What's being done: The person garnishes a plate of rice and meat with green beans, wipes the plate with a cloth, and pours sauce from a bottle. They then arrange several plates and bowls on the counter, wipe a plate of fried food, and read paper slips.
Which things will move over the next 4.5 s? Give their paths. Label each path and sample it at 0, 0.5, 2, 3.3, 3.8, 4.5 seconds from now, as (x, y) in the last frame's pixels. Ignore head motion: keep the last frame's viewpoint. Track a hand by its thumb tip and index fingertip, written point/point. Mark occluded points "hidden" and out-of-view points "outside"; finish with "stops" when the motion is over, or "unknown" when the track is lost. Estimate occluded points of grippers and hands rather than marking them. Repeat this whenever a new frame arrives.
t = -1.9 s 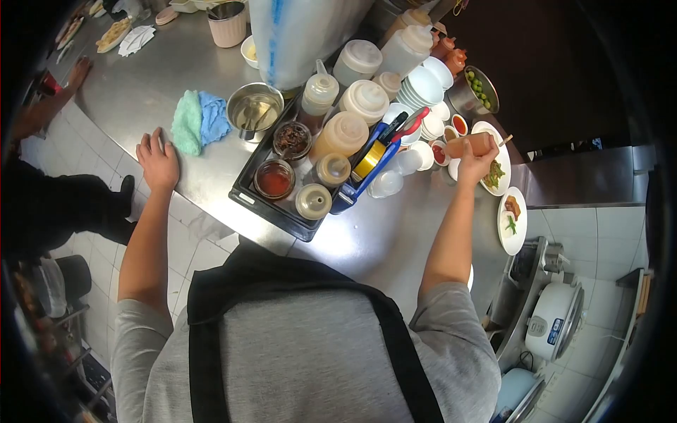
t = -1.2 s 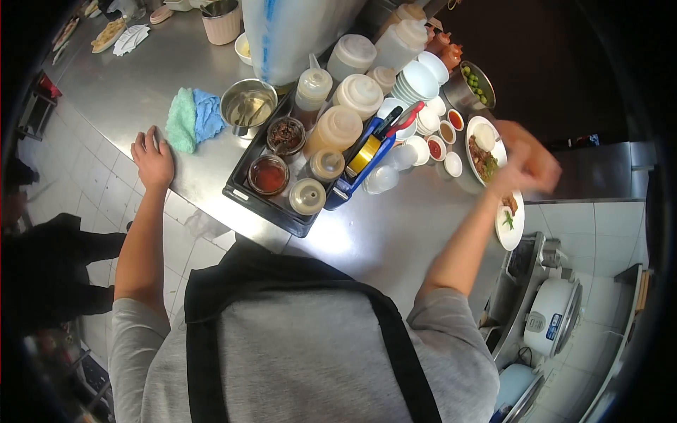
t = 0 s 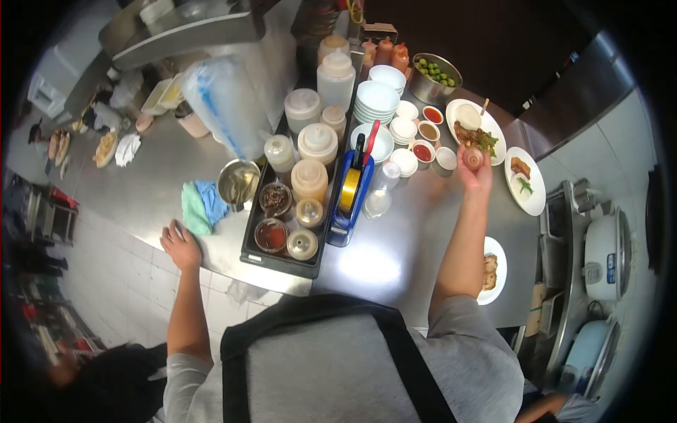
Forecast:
orange sauce squeeze bottle: (473, 158) (431, 83) hidden (411, 80) stops
red sauce squeeze bottle: hidden hidden (484, 17) (457, 150) (458, 150) (472, 91)
right hand: (487, 153)/(476, 144) (445, 79)/(430, 78) (467, 25)/(466, 30) (467, 150)/(467, 141) (464, 145)/(460, 137) (470, 88)/(477, 80)

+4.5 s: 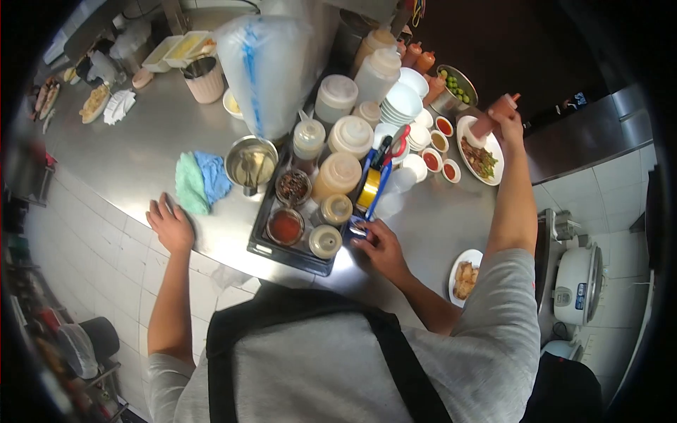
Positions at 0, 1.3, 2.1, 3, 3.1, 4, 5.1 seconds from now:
white plate of fried square cakes: (465, 278) (465, 278) (465, 278) (439, 303) (430, 300) (350, 329) (174, 253)
left hand: (175, 207)/(163, 194) (175, 206)/(163, 194) (181, 212)/(171, 195) (161, 245)/(149, 220) (165, 242)/(154, 216) (195, 292)/(221, 256) (128, 256)/(141, 239)
right hand: (493, 114)/(500, 107) (600, 113)/(613, 120) (400, 330)/(399, 322) (425, 321)/(424, 315) (413, 324)/(412, 320) (393, 366)/(397, 347) (163, 213)/(166, 202)

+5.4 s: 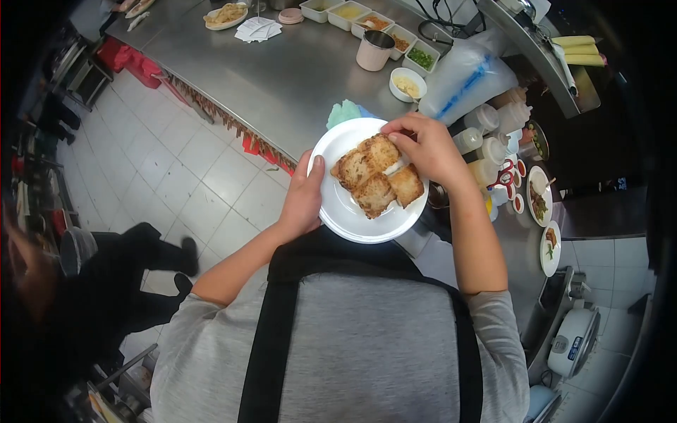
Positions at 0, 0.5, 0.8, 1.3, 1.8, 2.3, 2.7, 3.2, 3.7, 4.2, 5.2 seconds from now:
white plate of fried square cakes: (368, 180) (365, 175) (369, 178) (363, 178) (307, 168) (273, 171) (297, 177) (297, 181) (297, 177) (297, 176) (316, 141)
green cloth: (343, 112) (343, 112) (343, 112) (343, 112) (343, 112) (358, 117) (326, 124) (308, 133) (328, 137) (345, 158) (354, 189)
left hand: (321, 155)/(330, 149) (314, 153)/(328, 149) (318, 154)/(331, 150) (313, 156)/(324, 153) (256, 155)/(269, 151) (248, 134)/(262, 139) (296, 125)/(306, 139) (294, 128)/(306, 141) (291, 127)/(301, 141) (288, 127)/(299, 138) (274, 109)/(289, 111)
right hand: (395, 137)/(391, 131) (418, 189)/(421, 163) (423, 178)/(419, 160) (379, 142)/(372, 137) (389, 119)/(387, 106) (375, 106)/(380, 111) (322, 124)/(321, 117) (326, 147)/(312, 141) (339, 157)/(324, 147) (348, 185)/(335, 172) (366, 160)/(363, 147)

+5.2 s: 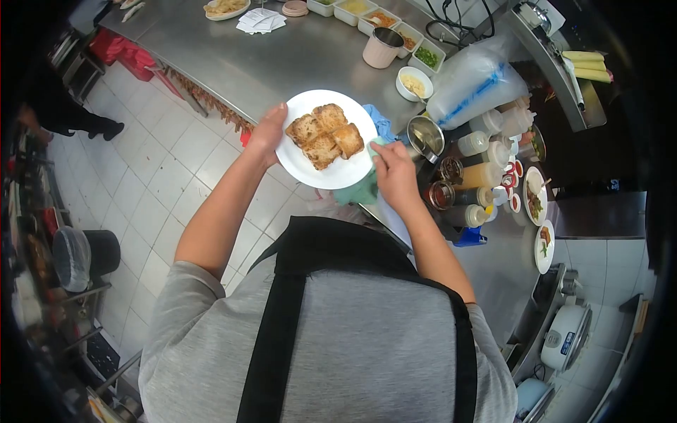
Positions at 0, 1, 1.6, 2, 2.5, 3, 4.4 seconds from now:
white plate of fried square cakes: (326, 139) hidden (308, 108) (496, 205) (523, 269) (526, 240) (526, 240)
green cloth: (361, 187) (348, 187) (376, 138) (377, 131) stops
right hand: (378, 160)/(374, 147) (349, 170)/(342, 163) (393, 110)/(396, 100) (527, 256)/(525, 234) (518, 285)/(521, 283) (516, 263)/(515, 261) unknown

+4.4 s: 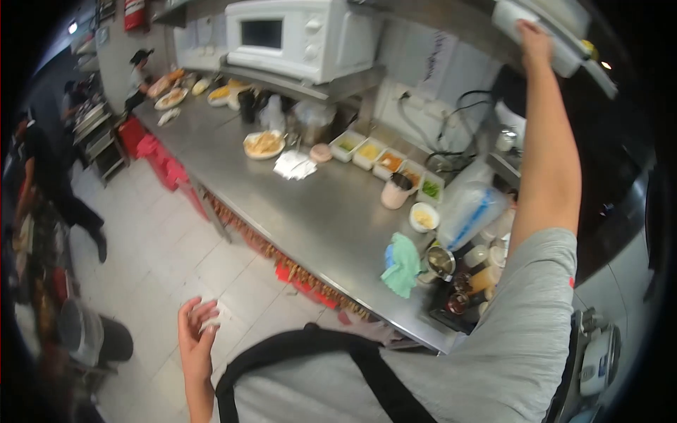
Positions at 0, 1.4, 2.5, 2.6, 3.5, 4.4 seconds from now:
white paper order slip: (515, 21) (325, 217) (521, 26) stops
white paper order slip: (565, 57) (565, 57) (565, 57) (565, 57) (565, 57) (367, 169)
left hand: (214, 328)/(197, 299) (295, 208)/(289, 193) (283, 206)/(277, 192) (281, 206)/(275, 192) (227, 271)/(229, 266) (277, 220)/(279, 218)
right hand: (519, 21)/(519, 20) (330, 221)/(331, 210) (510, 18)/(520, 16) (463, 32)/(470, 31) (346, 219)/(352, 220) (370, 179)/(374, 165)

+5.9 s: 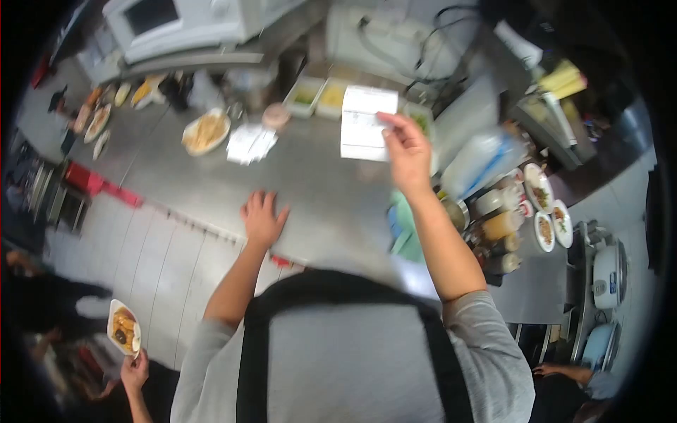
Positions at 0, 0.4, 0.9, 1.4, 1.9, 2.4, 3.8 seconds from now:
square white bowl of food in brown sauce: hidden hidden (155, 148) (155, 148) (158, 155) (206, 206) (555, 286)
left hand: (286, 211)/(273, 194) (282, 216)/(269, 197) (264, 212)/(254, 198) (159, 169)/(156, 171) (154, 168)/(157, 166) (194, 230)/(194, 217) (387, 241)/(388, 221)

